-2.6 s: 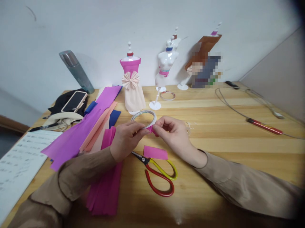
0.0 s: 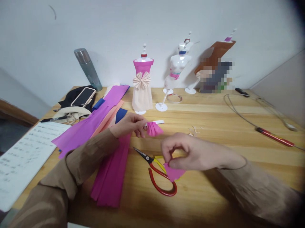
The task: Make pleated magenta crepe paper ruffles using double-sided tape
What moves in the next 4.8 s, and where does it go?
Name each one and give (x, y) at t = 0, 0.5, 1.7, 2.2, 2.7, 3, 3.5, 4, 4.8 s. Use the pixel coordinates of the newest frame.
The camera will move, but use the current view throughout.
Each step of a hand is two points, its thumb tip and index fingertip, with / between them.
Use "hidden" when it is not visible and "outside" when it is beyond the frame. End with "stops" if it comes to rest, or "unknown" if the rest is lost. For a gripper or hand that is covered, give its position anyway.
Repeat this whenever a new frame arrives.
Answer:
white double-sided tape roll: (154, 123) (154, 125) (154, 124) (154, 124) (154, 125) (153, 123) (152, 117) (151, 117) (153, 125)
small magenta crepe paper rectangle: (174, 170) (172, 136) (168, 136) (168, 136) (168, 135) (170, 128) (169, 126) (168, 127) (165, 133)
left hand: (152, 124)/(147, 131) (149, 128)/(150, 133) (148, 127)/(148, 133) (148, 128)/(147, 135) (148, 128)/(148, 134) (147, 126)/(146, 133) (147, 122)/(146, 128) (147, 122)/(146, 128) (147, 128)/(146, 133)
right hand: (170, 161)/(172, 166) (165, 134)/(161, 128) (161, 133)/(158, 126) (161, 132)/(157, 126) (161, 131)/(157, 125) (165, 123)/(163, 120) (165, 119)/(170, 118) (165, 120)/(170, 118) (160, 133)/(161, 127)

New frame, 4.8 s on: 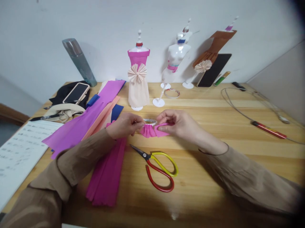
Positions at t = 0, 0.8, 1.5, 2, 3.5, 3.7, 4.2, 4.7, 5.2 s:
white double-sided tape roll: (149, 122) (149, 121) (149, 121) (149, 121) (145, 120) (145, 119) (145, 118) (145, 117) (143, 115)
pleated magenta crepe paper ruffle: (148, 131) (149, 131) (149, 131) (149, 131) (145, 135) (143, 131) (143, 129) (142, 129) (148, 127)
small magenta crepe paper rectangle: (162, 130) (160, 131) (160, 131) (159, 130) (154, 134) (156, 128) (157, 126) (157, 126) (161, 125)
left hand: (143, 125)/(143, 130) (144, 125)/(143, 131) (143, 125)/(143, 132) (144, 126)/(143, 133) (149, 129)/(146, 137) (147, 125)/(144, 133) (147, 122)/(142, 130) (146, 122)/(141, 130) (149, 121)/(145, 130)
right hand: (157, 129)/(158, 123) (155, 128)/(158, 126) (155, 127)/(157, 128) (155, 127)/(159, 128) (149, 131)/(148, 129) (150, 130)/(147, 117) (148, 130)/(150, 110) (151, 128)/(151, 111) (153, 124)/(156, 127)

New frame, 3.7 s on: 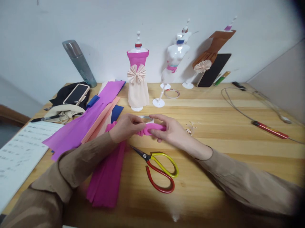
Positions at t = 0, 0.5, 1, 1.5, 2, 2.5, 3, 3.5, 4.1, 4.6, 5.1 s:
pleated magenta crepe paper ruffle: (142, 132) (143, 129) (142, 129) (147, 128) (149, 128) (149, 129) (149, 128) (148, 129) (146, 129) (143, 131) (145, 134)
right hand: (149, 131)/(147, 118) (148, 131)/(149, 110) (150, 129)/(151, 112) (153, 124)/(156, 128) (153, 126)/(152, 130) (152, 128)/(150, 130) (151, 126)/(153, 128) (151, 126)/(158, 129) (153, 124)/(157, 128) (152, 127)/(156, 130) (153, 126)/(158, 131)

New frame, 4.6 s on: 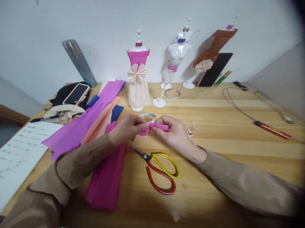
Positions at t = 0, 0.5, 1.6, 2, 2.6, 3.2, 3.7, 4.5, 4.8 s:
small magenta crepe paper rectangle: (160, 127) (160, 128) (160, 127) (160, 129) (160, 127) (157, 128) (157, 128) (154, 119) (155, 119)
left hand: (152, 124)/(146, 133) (153, 127)/(147, 135) (152, 125)/(145, 134) (154, 125)/(146, 134) (152, 124)/(146, 133) (151, 125)/(145, 135) (150, 126)/(145, 135) (148, 119)/(143, 128) (147, 119)/(140, 128)

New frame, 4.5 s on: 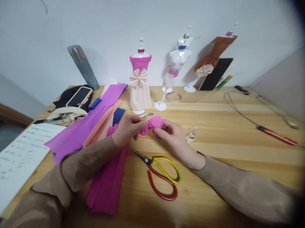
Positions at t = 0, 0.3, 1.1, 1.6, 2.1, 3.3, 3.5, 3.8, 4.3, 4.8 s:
pleated magenta crepe paper ruffle: (144, 130) (144, 130) (146, 131) (146, 132) (147, 129) (146, 130) (147, 131) (147, 133) (148, 134) (151, 130)
small magenta crepe paper rectangle: (156, 122) (156, 123) (157, 124) (158, 125) (158, 122) (158, 124) (158, 125) (157, 127) (158, 130) (161, 128)
right hand: (153, 128)/(156, 132) (152, 131)/(155, 135) (158, 130)/(151, 137) (153, 131)/(152, 137) (152, 134)/(150, 134) (164, 124)/(160, 130) (164, 121)/(166, 126) (159, 124)/(162, 129) (157, 127)/(159, 132) (158, 127)/(160, 130)

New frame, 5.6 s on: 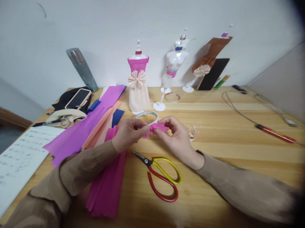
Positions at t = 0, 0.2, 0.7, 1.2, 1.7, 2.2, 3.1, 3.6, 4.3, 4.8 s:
right hand: (155, 128)/(158, 127) (154, 128)/(155, 129) (152, 131)/(154, 131) (154, 129)/(153, 133) (159, 127)/(160, 129) (156, 130)/(157, 132) (157, 125)/(159, 132) (156, 127)/(158, 134) (163, 120)/(159, 131) (155, 126)/(159, 130)

